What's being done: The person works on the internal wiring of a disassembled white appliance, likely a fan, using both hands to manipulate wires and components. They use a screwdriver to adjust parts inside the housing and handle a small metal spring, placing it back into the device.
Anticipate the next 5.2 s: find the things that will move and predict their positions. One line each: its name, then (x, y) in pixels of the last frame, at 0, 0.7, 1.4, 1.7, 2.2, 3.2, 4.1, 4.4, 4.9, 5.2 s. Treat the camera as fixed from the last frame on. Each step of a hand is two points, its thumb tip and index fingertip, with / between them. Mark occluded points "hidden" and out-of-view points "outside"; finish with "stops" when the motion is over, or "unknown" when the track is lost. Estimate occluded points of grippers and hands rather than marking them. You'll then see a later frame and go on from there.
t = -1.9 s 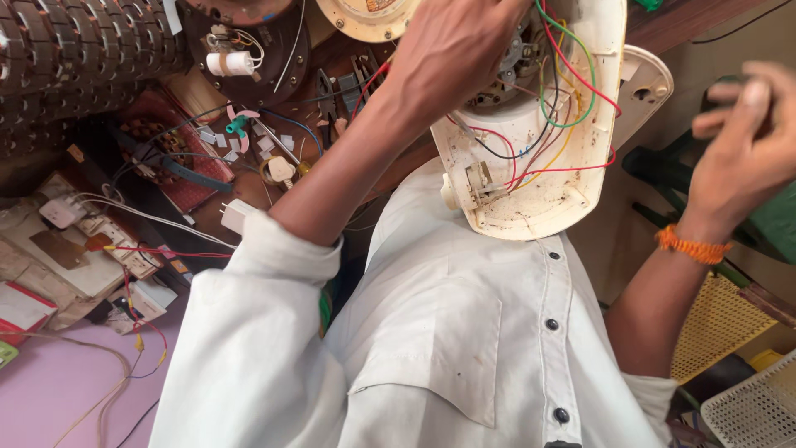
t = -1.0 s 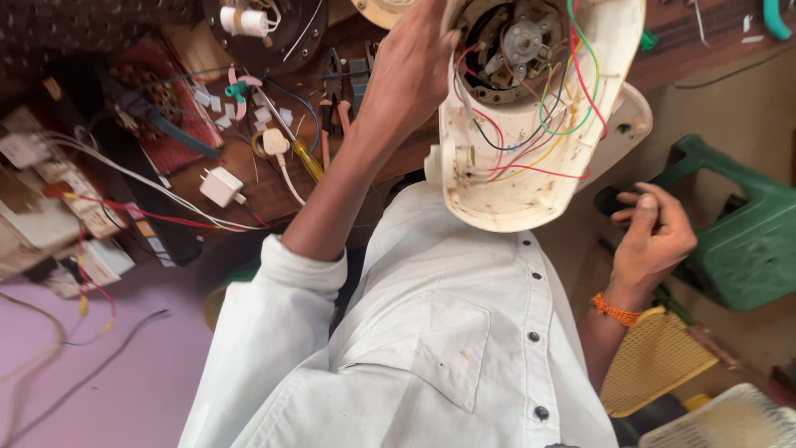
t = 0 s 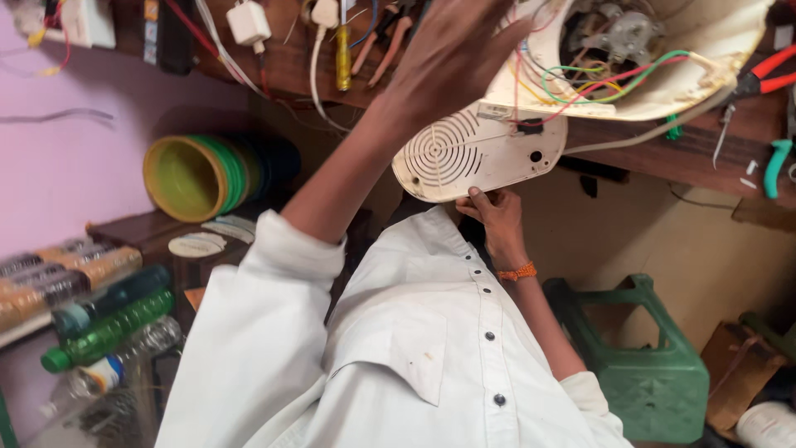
cream plastic appliance housing with motor and wires: (609, 44) outside outside outside (587, 16) (599, 17) (560, 48) (543, 54) (540, 63) (532, 66)
cream vented oval base cover: (479, 149) (469, 110) (459, 108) stops
left hand: (478, 58)/(481, 14) (465, 115)/(444, 81) outside (613, 17)/(617, 1) (595, 33)/(591, 36) (612, 39)/(607, 42) (557, 43)/(561, 40) (530, 44)/(533, 44) (531, 50)/(530, 50) (512, 51)/(512, 55)
right hand: (473, 188)/(470, 184) (511, 189)/(504, 191) outside/(793, 5) (654, 16)/(655, 7) (649, 9)/(648, 12) (704, 3)/outside (742, 132)/(734, 137) (736, 155)/(728, 157) (719, 177)/(712, 173) (715, 179)/(710, 178)

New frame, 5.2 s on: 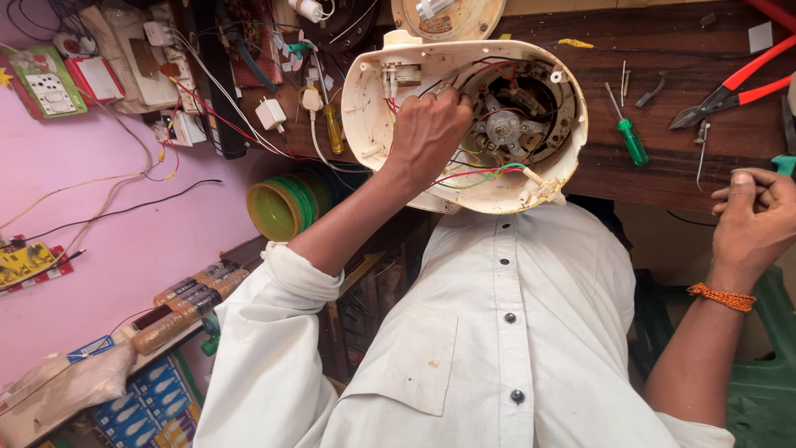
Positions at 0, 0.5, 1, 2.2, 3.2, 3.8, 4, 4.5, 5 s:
cream plastic appliance housing with motor and wires: (463, 124) (466, 125) (464, 124) (466, 126) (498, 107) (495, 101) (495, 104) (491, 117) (470, 114)
left hand: (446, 113)/(446, 116) (458, 109)/(454, 113) (444, 110)/(447, 106) (445, 105)/(452, 104) (475, 94)/(471, 98) (491, 89)/(486, 86) (480, 92)/(478, 92) (461, 88)/(468, 74) (489, 204)/(497, 189)
right hand: (742, 184)/(737, 184) (744, 191)/(739, 189) (741, 207)/(734, 205) (744, 201)/(737, 203) (755, 157)/(745, 160) (773, 163)/(765, 160) (775, 169)/(766, 166) (771, 194)/(767, 189) (768, 205)/(761, 198)

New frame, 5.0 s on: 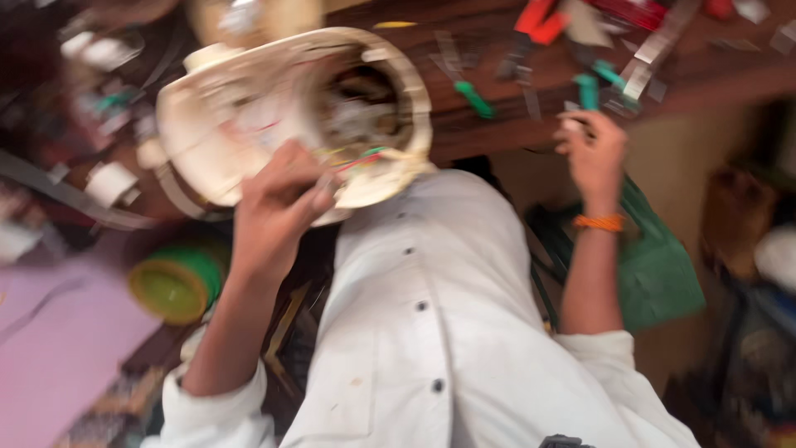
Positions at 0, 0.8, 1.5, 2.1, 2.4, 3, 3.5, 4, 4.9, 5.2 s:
carbon brush with metal spring: hidden (719, 42) (719, 42) (719, 42) (719, 42) (723, 49) (578, 102) (539, 168) (542, 156) (531, 145)
small worn carbon brush with spring: hidden (533, 187) (444, 222) (369, 251) (380, 251) hidden hidden hidden (537, 157) (525, 144)
left hand: (345, 196)/(350, 181) (530, 196)/(524, 181) (423, 219)/(427, 207) (366, 241)/(355, 234) (373, 241)/(363, 235) (393, 244)/(383, 242) (529, 207)/(538, 180) (531, 178)/(535, 159) (528, 165)/(533, 144) (522, 152)/(523, 135)
right hand: (570, 124)/(564, 120) (529, 189)/(527, 182) (739, 97)/(729, 87) outside/(794, 60) (728, 68)/(730, 53) (705, 68)/(738, 42) (595, 111)/(585, 93) (560, 170)/(545, 155) (527, 157)/(551, 144) (527, 153)/(539, 139)

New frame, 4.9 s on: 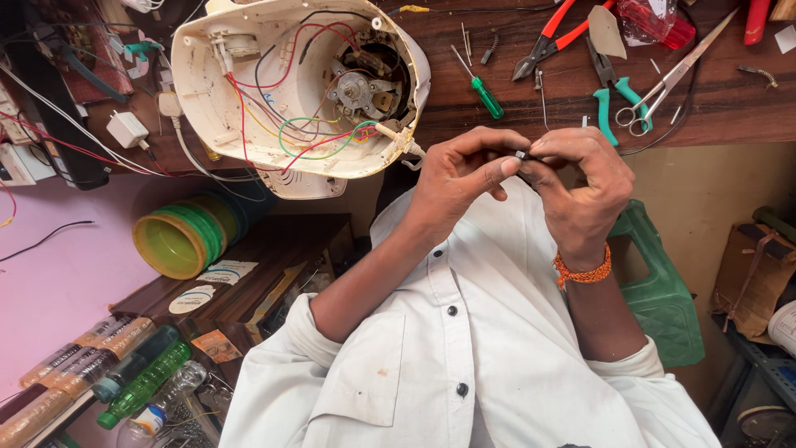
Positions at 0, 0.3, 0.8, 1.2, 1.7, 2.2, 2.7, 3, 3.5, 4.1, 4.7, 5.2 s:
cream plastic appliance housing with motor and wires: (298, 87) (298, 87) (298, 87) (298, 87) (298, 87) (298, 87) (298, 87) (298, 87) (298, 87) (298, 87) (341, 78) (341, 83)
carbon brush with metal spring: (527, 157) (519, 143) (518, 143) (511, 132) (453, 165) hidden hidden hidden hidden (288, 115) hidden hidden
small worn carbon brush with spring: (519, 154) (510, 140) (506, 136) (610, 125) (704, 116) (748, 91) (748, 91) (748, 91) (748, 91) (748, 91) (748, 91) hidden
left hand: (513, 164)/(523, 144) (508, 150)/(515, 134) (499, 144)/(511, 135) (481, 126)/(508, 124) (440, 163)/(449, 155) (295, 184)/(299, 174) (294, 207)/(294, 196) (289, 183)/(290, 172) (265, 170)/(262, 155) (304, 129)/(299, 104) (334, 59)/(323, 61) (332, 59)/(335, 58)
right hand: (514, 156)/(540, 146) (515, 152)/(529, 140) (510, 151)/(523, 139) (513, 141)/(523, 127) (700, 118)/(708, 115) (574, 56)/(575, 49) (539, 2)/outside outside (327, 50)/(322, 15) (347, 99)/(365, 40) (551, 63)/(546, 68) (608, 70)/(594, 75)

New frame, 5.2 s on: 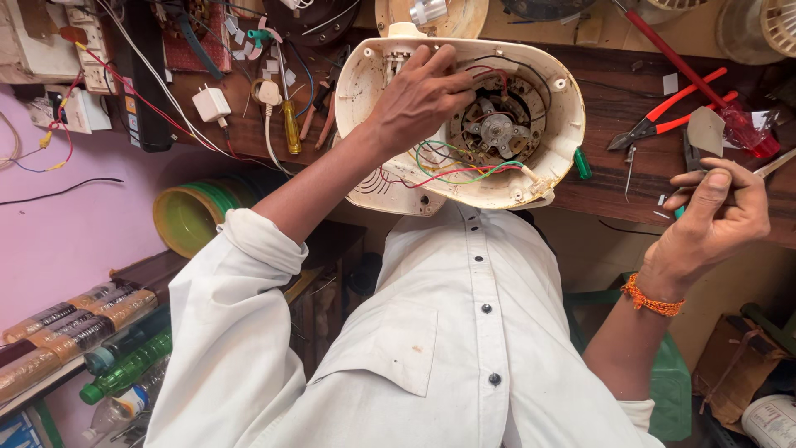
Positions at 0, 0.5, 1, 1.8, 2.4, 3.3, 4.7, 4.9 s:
cream plastic appliance housing with motor and wires: (460, 121) (459, 122) (455, 124) (449, 122) (445, 119) (441, 119) (460, 129) (460, 128)
left hand: (459, 99)/(461, 98) (455, 109)/(449, 107) (451, 107)/(453, 103) (441, 111)/(442, 105) (442, 108)/(440, 106) (433, 108)/(441, 103) (444, 119)/(500, 96) (447, 116)/(495, 88)
right hand: (719, 171)/(698, 170) (695, 170)/(678, 171) (720, 176)/(698, 177) (710, 190)/(690, 189) (697, 198)/(684, 194) (693, 219)/(675, 208) unknown

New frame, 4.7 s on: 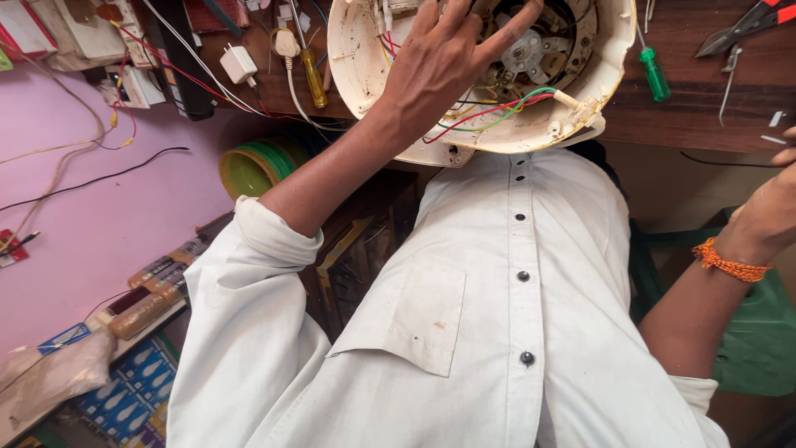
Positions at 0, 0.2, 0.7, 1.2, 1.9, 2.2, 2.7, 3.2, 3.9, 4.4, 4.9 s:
cream plastic appliance housing with motor and wires: (485, 50) (486, 48) (486, 47) (479, 45) (478, 39) (478, 39) (497, 15) (477, 14) (510, 4) outside (561, 13)
cream vented oval base cover: (435, 153) (435, 153) (435, 153) (435, 153) (435, 153) (435, 153) (387, 116) (373, 125) (366, 93) (321, 88) (285, 81)
left hand: (467, 39)/outside (472, 35)/outside (471, 28)/outside (474, 24)/outside (418, 112)/(414, 92) (487, 160)/(480, 127) (488, 114)/(496, 98) (491, 106)/(468, 81) (477, 65)/(465, 37) (390, 79)/(397, 73) (351, 56)/(354, 52)

